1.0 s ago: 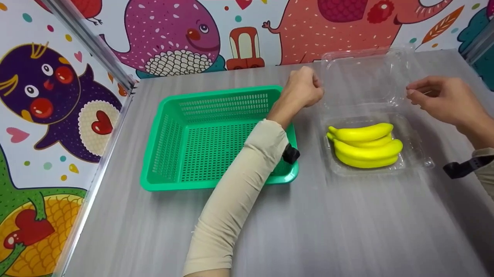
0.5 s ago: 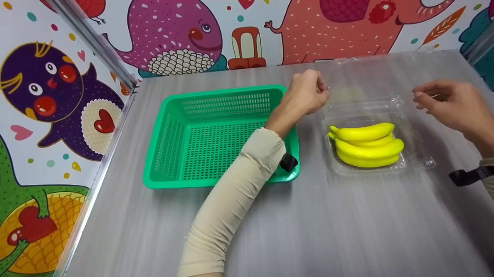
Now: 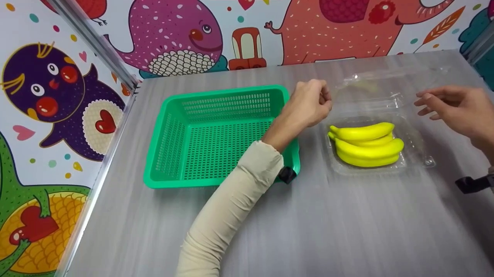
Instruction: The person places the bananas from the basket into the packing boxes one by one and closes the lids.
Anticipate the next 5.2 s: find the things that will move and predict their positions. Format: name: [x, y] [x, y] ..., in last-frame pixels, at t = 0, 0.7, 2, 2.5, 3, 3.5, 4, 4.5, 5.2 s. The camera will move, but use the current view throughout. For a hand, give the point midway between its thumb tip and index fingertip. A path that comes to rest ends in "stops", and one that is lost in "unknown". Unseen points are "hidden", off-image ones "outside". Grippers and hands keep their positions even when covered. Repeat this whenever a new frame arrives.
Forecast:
clear plastic clamshell box: [377, 122] [378, 133] [377, 139] stops
left hand: [331, 107] [333, 120] [326, 145] [330, 160] [338, 176] [336, 168] [339, 170] stops
right hand: [416, 99] [427, 108] [421, 140] [425, 142] [429, 152] [423, 160] [425, 167] [425, 169] [427, 166]

